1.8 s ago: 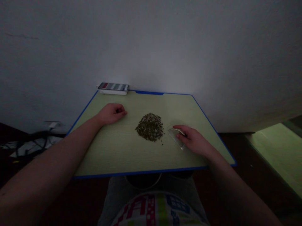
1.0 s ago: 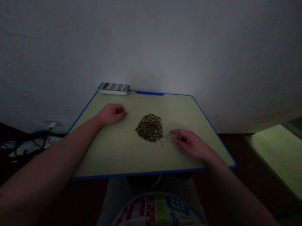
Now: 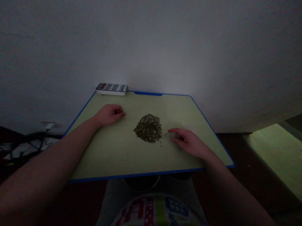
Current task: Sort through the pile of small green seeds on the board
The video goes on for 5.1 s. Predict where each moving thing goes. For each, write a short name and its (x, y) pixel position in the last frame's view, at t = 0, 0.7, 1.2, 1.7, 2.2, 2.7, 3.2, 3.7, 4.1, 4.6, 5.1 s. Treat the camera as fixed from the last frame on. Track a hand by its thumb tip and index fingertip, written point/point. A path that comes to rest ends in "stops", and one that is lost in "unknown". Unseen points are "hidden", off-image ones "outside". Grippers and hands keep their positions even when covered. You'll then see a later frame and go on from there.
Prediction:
clear plastic protractor: (172, 138) (174, 138) (180, 138) (175, 136) (169, 140) (178, 136) (170, 133) (188, 131) (197, 111) (174, 113) (174, 130)
right hand: (174, 139)/(168, 132) (175, 138)/(171, 131) (181, 135)/(178, 128) (175, 134)/(171, 127) (171, 140)/(167, 131) (180, 135)/(177, 128) (172, 132)/(169, 124) (189, 129)/(188, 124) (195, 110)/(193, 105) (177, 113)/(170, 109) (177, 128)/(167, 125)

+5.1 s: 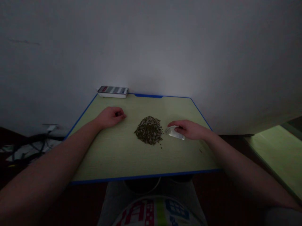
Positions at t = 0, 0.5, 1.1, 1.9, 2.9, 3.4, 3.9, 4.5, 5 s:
clear plastic protractor: (174, 132) (172, 131) (178, 137) (177, 139) (174, 137) (174, 137) (172, 137) (174, 135) (178, 132)
right hand: (177, 130)/(168, 128) (174, 127)/(165, 124) (182, 137)/(172, 133) (180, 138)/(172, 133) (179, 137)/(170, 132) (178, 135)/(169, 131) (176, 135)/(169, 129) (177, 134)/(171, 129) (182, 131)/(178, 125)

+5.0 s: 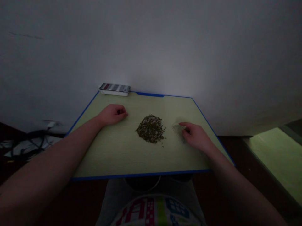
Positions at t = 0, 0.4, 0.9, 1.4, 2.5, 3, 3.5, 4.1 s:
clear plastic protractor: (179, 131) (175, 124) (192, 130) (175, 117) (169, 123) (172, 126) (171, 126) (170, 128)
right hand: (184, 130)/(179, 125) (179, 123)/(175, 117) (195, 128)/(192, 122) (181, 117)/(176, 118) (175, 121)/(169, 120) (179, 125)/(173, 124) stops

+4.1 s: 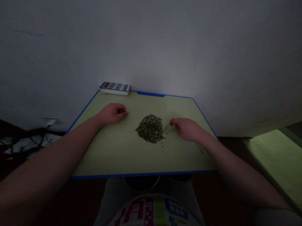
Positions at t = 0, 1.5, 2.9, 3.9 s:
clear plastic protractor: (170, 128) (170, 134) (169, 139) (186, 151)
right hand: (178, 127)/(171, 125) (177, 131)/(170, 130) (176, 137)/(170, 136) (190, 152)/(185, 145)

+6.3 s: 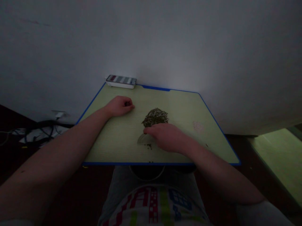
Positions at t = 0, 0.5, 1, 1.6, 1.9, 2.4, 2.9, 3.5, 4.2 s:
clear plastic protractor: (147, 140) (151, 153) (180, 144) (162, 153) (159, 155) (160, 157) (145, 150) (149, 155) (154, 155)
right hand: (156, 136)/(145, 135) (160, 149)/(153, 149) (185, 143)/(176, 138) (170, 153)/(159, 145) (168, 157)/(156, 148) (170, 160)/(158, 151) (153, 144)/(141, 143) (155, 151)/(143, 151) (161, 151)/(150, 150)

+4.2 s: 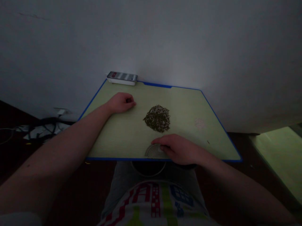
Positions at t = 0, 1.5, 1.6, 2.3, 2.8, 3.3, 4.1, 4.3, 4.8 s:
clear plastic protractor: (155, 151) (181, 143) (182, 139) (177, 133) (175, 142) (169, 139) (193, 128) (195, 127) (181, 126)
right hand: (163, 148)/(151, 147) (191, 146)/(185, 144) (190, 143)/(184, 140) (185, 137)/(179, 134) (184, 149)/(177, 144) (175, 150)/(167, 142) (194, 133)/(189, 128) (197, 132)/(193, 127) (186, 129)/(182, 127)

